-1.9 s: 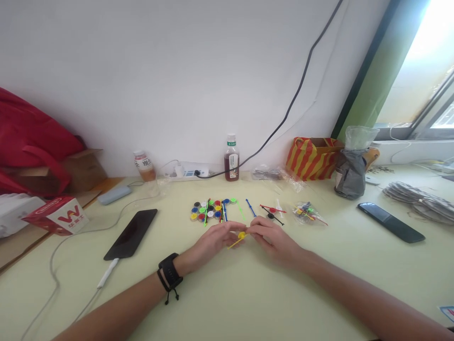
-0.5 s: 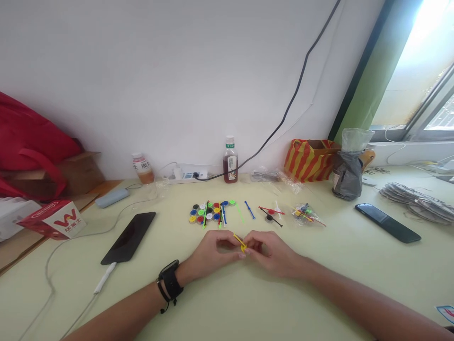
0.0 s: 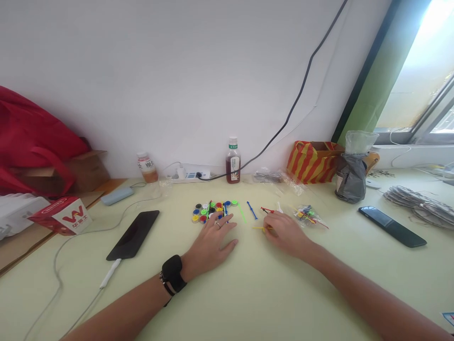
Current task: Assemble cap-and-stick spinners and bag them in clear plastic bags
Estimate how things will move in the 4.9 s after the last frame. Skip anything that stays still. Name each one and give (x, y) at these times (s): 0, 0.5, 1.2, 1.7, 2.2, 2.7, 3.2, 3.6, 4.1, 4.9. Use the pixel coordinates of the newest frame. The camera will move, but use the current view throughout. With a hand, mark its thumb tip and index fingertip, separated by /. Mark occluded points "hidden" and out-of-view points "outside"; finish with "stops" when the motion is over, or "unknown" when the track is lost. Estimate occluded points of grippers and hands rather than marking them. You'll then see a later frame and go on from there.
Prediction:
yellow cap-and-stick spinner: (264, 229) hidden hidden (272, 217) stops
blue plastic stick: (252, 210) (252, 210) (258, 230) (251, 229) (247, 226) (226, 206) (226, 210) (226, 212) (226, 211) (247, 233)
blue plastic cap: (228, 203) (228, 203) (228, 203) (228, 203) (228, 203) (228, 203) (228, 203) (228, 203) (232, 206) (243, 227)
left hand: (234, 242)/(238, 227) (237, 248)/(239, 224) (234, 247)/(245, 236) (237, 247)/(240, 246) (238, 249)/(249, 244) (226, 226)/(232, 224) (222, 220)/(230, 218) (221, 221)/(230, 220) (224, 224)/(232, 224) (229, 244)/(239, 242)
right hand: (270, 230)/(270, 234) (259, 233)/(255, 228) (263, 230)/(258, 235) (261, 234)/(249, 237) (256, 231)/(246, 216) (257, 227)/(250, 218) (255, 231)/(246, 228) (254, 233)/(245, 231) (254, 233)/(245, 231) (254, 244)/(244, 221)

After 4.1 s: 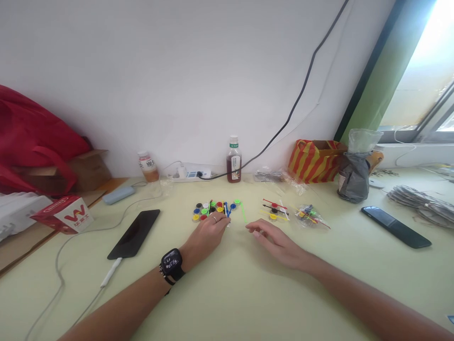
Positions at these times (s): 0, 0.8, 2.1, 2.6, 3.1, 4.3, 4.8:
blue plastic stick: (226, 210) (247, 234) (247, 233) (245, 244) (242, 249) (243, 238) (246, 236)
blue plastic cap: (233, 206) (244, 227) (246, 233) (247, 235) (244, 239) stops
left hand: (224, 223)/(232, 224) (229, 244)/(239, 242) (236, 241)/(245, 234) (242, 255)/(253, 232) (241, 252)/(251, 237) (236, 239)/(242, 238) (239, 246)/(250, 241)
right hand: (255, 233)/(245, 231) (254, 245)/(245, 221) (259, 236)/(251, 238) (254, 246)/(251, 245) (256, 247)/(256, 251) (252, 239)/(254, 243) (253, 234)/(256, 239)

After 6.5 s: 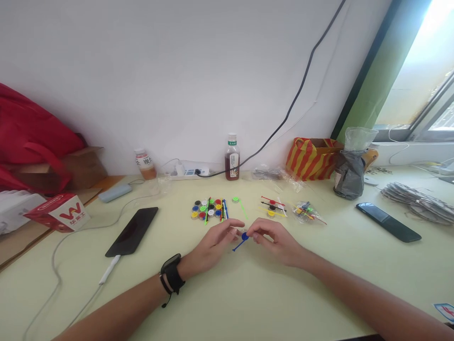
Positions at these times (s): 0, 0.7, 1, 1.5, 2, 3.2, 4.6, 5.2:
blue plastic stick: (243, 241) (243, 232) (245, 237) (244, 238) (243, 233) (242, 231) (241, 229) (242, 233)
blue plastic cap: (245, 237) (241, 231) (243, 236) (243, 235) (241, 233) (240, 231) (239, 227) (240, 231)
left hand: (240, 234)/(247, 231) (241, 233)/(239, 230) (243, 239)/(241, 234) (243, 238)/(241, 234) (242, 235)/(240, 232) (241, 234)/(238, 230) (240, 231)/(236, 225) (242, 235)/(239, 230)
right hand: (254, 236)/(247, 240) (251, 240)/(268, 253) (249, 240)/(253, 244) (251, 242)/(246, 237) (255, 243)/(251, 207) (252, 232)/(265, 250) (262, 224)/(274, 242) (251, 236)/(247, 217)

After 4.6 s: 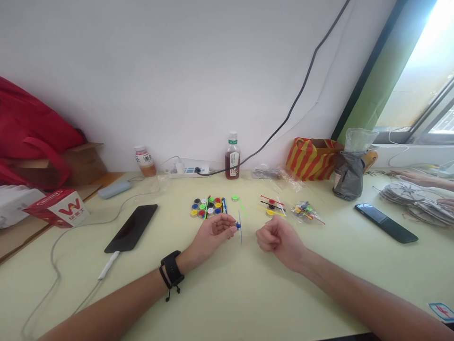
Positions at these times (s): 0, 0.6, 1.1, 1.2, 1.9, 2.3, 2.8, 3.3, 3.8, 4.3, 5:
blue plastic stick: (240, 227) (241, 232) (243, 231) (243, 230) (242, 231) (245, 235) (251, 229) (260, 224) (271, 218) stops
blue plastic cap: (238, 225) (239, 229) (241, 231) (241, 230) (240, 230) (242, 236) (253, 232) (260, 224) (268, 217) stops
green plastic stick: (242, 207) (242, 207) (242, 207) (242, 207) (242, 207) (242, 207) (242, 207) (242, 207) (238, 226) (245, 241) (245, 232)
left hand: (239, 229)/(235, 224) (241, 233)/(238, 228) (241, 234)/(238, 230) (241, 234)/(237, 230) (241, 235)/(238, 230) (243, 243)/(237, 237) (241, 245)/(242, 245) (240, 247)/(241, 250) (239, 244)/(243, 236) (242, 254)/(247, 258) (233, 232)/(238, 236)
right hand: (261, 223)/(273, 241) (250, 234)/(246, 216) (256, 246)/(274, 255) (259, 238)/(278, 249) (251, 243)/(268, 256) (248, 242)/(246, 235) (257, 237)/(260, 240) (261, 227)/(256, 219) (251, 246)/(242, 234) (254, 243)/(244, 243) (259, 238)/(256, 241)

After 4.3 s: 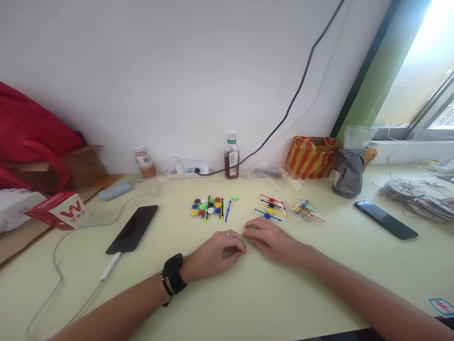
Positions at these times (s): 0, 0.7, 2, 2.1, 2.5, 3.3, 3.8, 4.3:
left hand: (242, 253)/(247, 257) (233, 231)/(239, 235) (236, 238)/(239, 226) stops
right hand: (254, 242)/(244, 242) (260, 236)/(256, 240) (248, 233)/(245, 204) (247, 233)/(244, 204) (247, 233)/(244, 206) (247, 230)/(245, 208) (247, 230)/(244, 210) (248, 226)/(243, 214)

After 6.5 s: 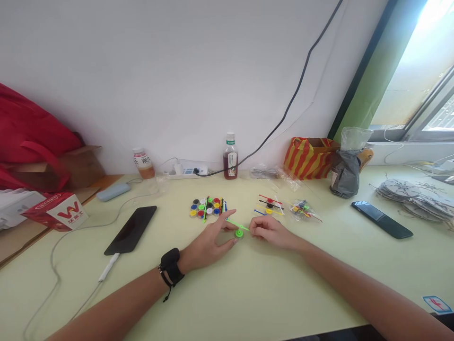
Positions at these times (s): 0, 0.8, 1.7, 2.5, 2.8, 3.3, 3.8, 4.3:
yellow cap-and-stick spinner: (268, 211) (268, 211) (268, 211) (268, 211) (268, 211) (268, 211) (263, 222) (257, 235)
blue plastic stick: (262, 213) (262, 213) (262, 213) (262, 213) (262, 213) (262, 213) (259, 216) (262, 237)
blue plastic cap: (266, 216) (266, 216) (266, 216) (266, 216) (266, 216) (261, 216) (257, 217) (263, 240)
green plastic stick: (240, 225) (241, 236) (242, 232) (241, 234) (241, 234) (241, 234) (245, 241) (247, 244)
red cap-and-stick spinner: (270, 201) (270, 201) (270, 201) (270, 201) (270, 201) (270, 201) (251, 206) (242, 231)
black cap-and-stick spinner: (270, 206) (270, 206) (270, 206) (270, 206) (270, 206) (261, 209) (252, 212) (249, 232)
white cap-and-stick spinner: (277, 205) (277, 205) (277, 205) (277, 205) (277, 205) (268, 211) (258, 218) (247, 226)
left hand: (235, 241)/(236, 212) (240, 245)/(243, 240) (241, 241)/(245, 240) (231, 225)/(234, 217) (231, 226)/(234, 217) (233, 230)/(236, 220) (239, 243)/(247, 238) (241, 246)/(246, 230)
right hand: (253, 235)/(255, 239) (253, 239)/(256, 243) (250, 231)/(249, 235) (254, 223)/(269, 239) (258, 218)/(261, 222) (266, 215)/(265, 202) (261, 222)/(249, 212) (257, 260)/(245, 220)

